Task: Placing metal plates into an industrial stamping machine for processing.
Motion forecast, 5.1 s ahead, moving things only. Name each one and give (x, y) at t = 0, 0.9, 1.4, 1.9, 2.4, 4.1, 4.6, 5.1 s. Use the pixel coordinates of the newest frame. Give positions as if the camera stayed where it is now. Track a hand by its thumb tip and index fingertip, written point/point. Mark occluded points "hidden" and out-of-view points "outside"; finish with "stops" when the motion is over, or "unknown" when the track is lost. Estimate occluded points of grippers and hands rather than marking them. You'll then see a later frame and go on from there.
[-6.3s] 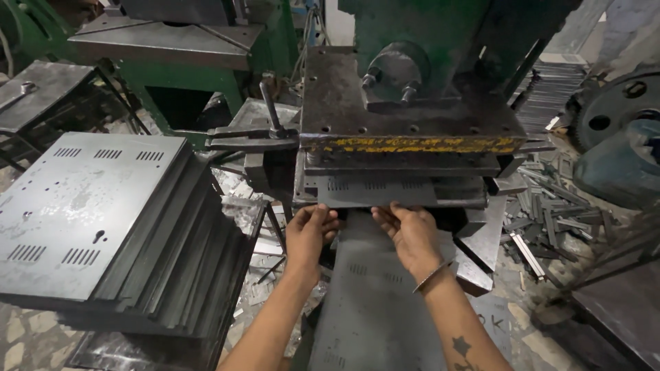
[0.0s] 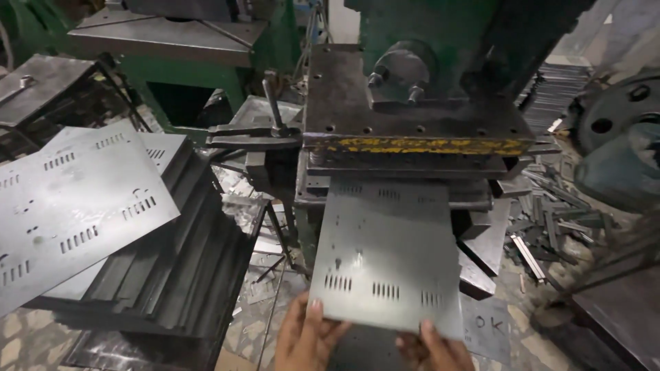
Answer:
slotted grey metal plate: (387, 247) (411, 192) (385, 192) (386, 188) (386, 190) (383, 314) stops
slotted grey metal plate: (64, 206) (64, 206) (64, 206) (64, 206) (64, 206) (64, 206) (130, 252) (367, 265)
left hand: (311, 306)/(321, 293) (362, 203)/(366, 208) (331, 203)/(333, 209) (331, 201)/(331, 208) (333, 201)/(334, 207) (266, 298)/(271, 274) (247, 291)/(280, 296) (316, 341)/(332, 348)
right hand: (433, 318)/(416, 311) (443, 200)/(445, 200) (412, 199)/(414, 203) stops

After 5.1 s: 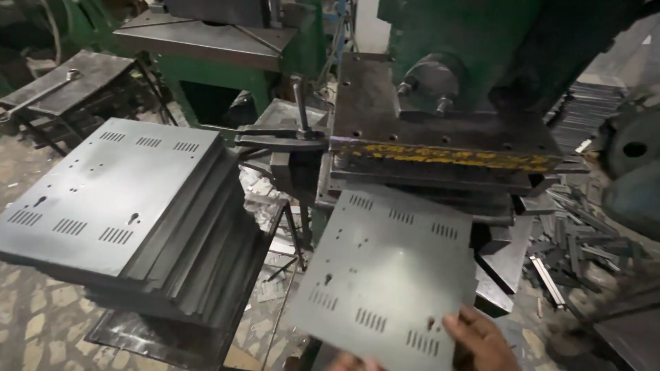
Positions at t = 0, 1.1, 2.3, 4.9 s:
slotted grey metal plate: (387, 270) (432, 201) (404, 198) (391, 332)
slotted grey metal plate: (108, 185) (108, 185) (108, 185) (115, 198)
left hand: (331, 341)/(347, 349) (383, 213)/(388, 218) (354, 210)/(356, 218) (38, 184)/(19, 198)
right hand: (451, 326)/(438, 306) (461, 217)/(460, 217) (431, 214)/(434, 216) unknown

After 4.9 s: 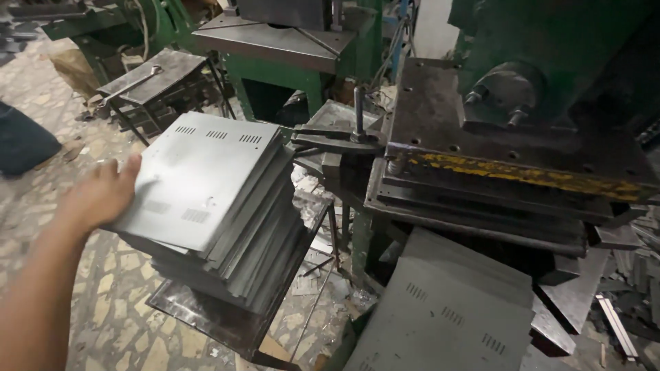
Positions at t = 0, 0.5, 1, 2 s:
slotted grey metal plate: (191, 177) (172, 192) (424, 246) (464, 207)
left hand: (134, 159)/(116, 170) (88, 263)/(109, 257) (367, 281)/(376, 269) (408, 206)/(412, 212)

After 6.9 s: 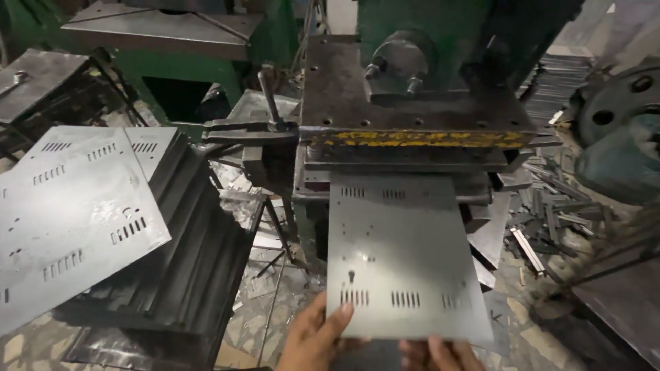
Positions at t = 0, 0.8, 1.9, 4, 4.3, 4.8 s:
slotted grey metal plate: (400, 249) (413, 181) (385, 183) hidden (391, 320) (391, 320)
slotted grey metal plate: (57, 222) (57, 222) (57, 222) (367, 257) (400, 201) (401, 196)
left hand: (346, 308)/(357, 292) (358, 197)/(360, 199) (329, 201)/(330, 200) (427, 348)/(420, 331) (370, 268)/(378, 251) (357, 226)/(367, 233)
right hand: (441, 330)/(435, 306) (430, 196)/(425, 197) (403, 199)/(395, 201) (433, 283)/(420, 300) (501, 226)/(459, 227) (436, 224)/(429, 227)

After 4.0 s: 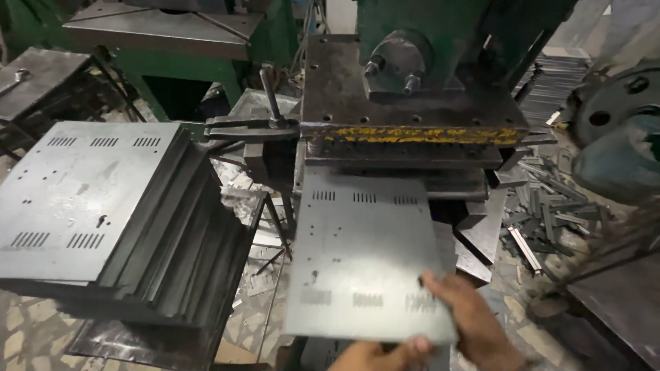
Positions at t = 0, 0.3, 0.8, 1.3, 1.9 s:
slotted grey metal plate: (366, 253) (399, 198) (400, 193) (401, 183) (381, 182)
left hand: (423, 340)/(417, 325) (369, 263)/(377, 247) (356, 223)/(366, 230) (357, 194)/(362, 199) (337, 192)/(342, 196)
right hand: (430, 278)/(418, 296) (497, 224)/(457, 224) (434, 222)/(427, 224) (424, 194)/(425, 197) (404, 192)/(409, 196)

